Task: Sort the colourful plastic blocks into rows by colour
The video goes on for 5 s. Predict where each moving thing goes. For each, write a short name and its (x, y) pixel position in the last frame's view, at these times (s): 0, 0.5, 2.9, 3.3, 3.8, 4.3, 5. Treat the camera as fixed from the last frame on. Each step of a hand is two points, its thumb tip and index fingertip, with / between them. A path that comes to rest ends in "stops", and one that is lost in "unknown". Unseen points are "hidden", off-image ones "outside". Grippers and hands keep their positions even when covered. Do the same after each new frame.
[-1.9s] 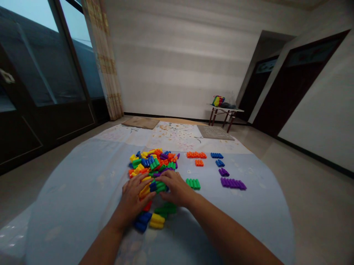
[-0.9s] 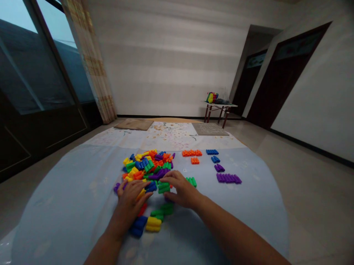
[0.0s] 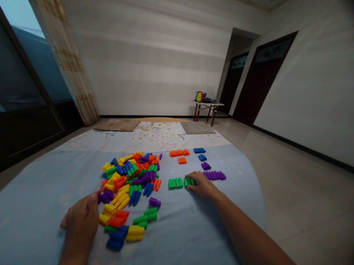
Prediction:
green plastic block: (190, 182) hidden (187, 186) (182, 185) (190, 183) (182, 186) hidden
right hand: (189, 188)/(185, 178) (172, 194)/(173, 177) (179, 199)/(176, 179) (175, 197)/(175, 181) (186, 193)/(182, 177) (173, 198)/(174, 178) (173, 186)/(173, 174)

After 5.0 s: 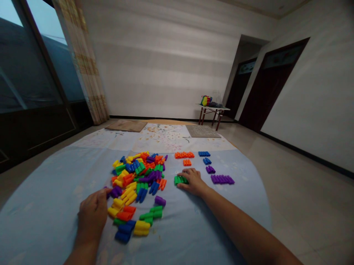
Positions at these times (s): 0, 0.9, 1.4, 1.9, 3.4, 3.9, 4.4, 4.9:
blue plastic block: hidden hidden hidden hidden (128, 203) (131, 197) (132, 194) (159, 182)
left hand: (103, 193)/(110, 191) (104, 193)/(110, 191) (104, 193)/(111, 192) (103, 194)/(111, 192) (116, 193)/(120, 191) (132, 200)/(131, 191) (129, 198)/(129, 187) (105, 191)/(109, 186)
right hand: (177, 187)/(178, 175) (179, 184)/(178, 174) (172, 186)/(171, 177) (148, 190)/(142, 187) (134, 203)/(130, 191) (145, 190)/(139, 181) (141, 191)/(137, 179) (156, 188)/(153, 181)

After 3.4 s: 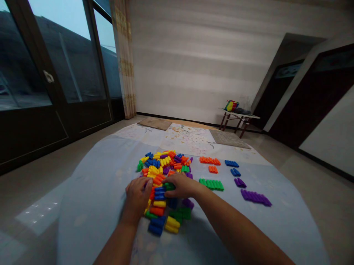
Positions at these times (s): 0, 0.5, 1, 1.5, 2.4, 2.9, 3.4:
blue plastic block: (160, 194) (162, 189) (164, 186) (188, 181) hidden hidden hidden
purple plastic block: hidden hidden hidden hidden (179, 157) (179, 161) (206, 192)
left hand: (151, 182)/(153, 181) (163, 192)/(162, 184) (162, 189)/(161, 180) (143, 178)/(144, 175) (136, 179)/(138, 176) stops
right hand: (166, 195)/(162, 183) (175, 186)/(170, 176) (172, 186)/(169, 173) (186, 186)/(182, 179) (179, 161)/(178, 156) (177, 165)/(179, 159) (200, 197)/(201, 187)

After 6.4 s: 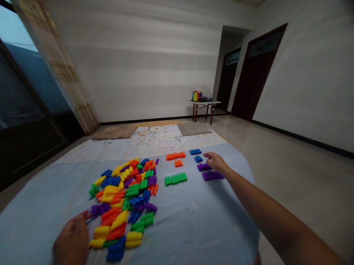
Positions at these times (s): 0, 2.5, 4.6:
green plastic block: (148, 219) (148, 219) (149, 206)
right hand: (207, 162)/(201, 157) (211, 178)/(203, 169) (150, 219)/(146, 202)

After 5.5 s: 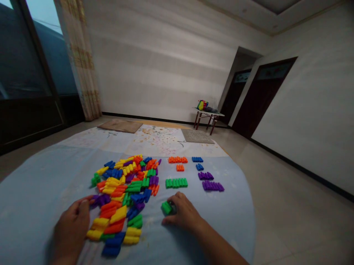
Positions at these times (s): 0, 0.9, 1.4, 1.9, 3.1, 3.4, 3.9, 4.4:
green plastic block: (167, 208) (192, 182) stops
green plastic block: (134, 187) (134, 187) (134, 187) (135, 187) (178, 184) (173, 181) hidden hidden
purple plastic block: (154, 180) (154, 180) (154, 180) (154, 180) (154, 180) (154, 180) (154, 180) (160, 188)
right hand: (165, 226)/(167, 202) (190, 187)/(189, 179) (187, 182)/(184, 174) (137, 193)/(135, 183) (174, 192)/(172, 181) (172, 187)/(171, 177) (160, 185)/(156, 176) (155, 197)/(158, 184)

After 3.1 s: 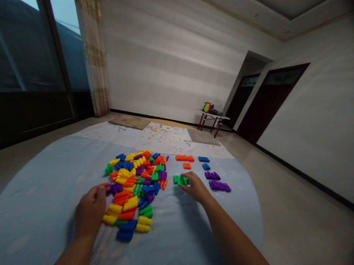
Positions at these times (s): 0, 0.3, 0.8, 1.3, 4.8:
green plastic block: (185, 180) (180, 177) hidden hidden (178, 178)
purple plastic block: (163, 175) (163, 175) (163, 175) (169, 182) (210, 173)
right hand: (182, 188)/(180, 177) (179, 183)/(178, 173) (169, 180)/(165, 171) (165, 190)/(166, 178) (209, 170)/(209, 168)

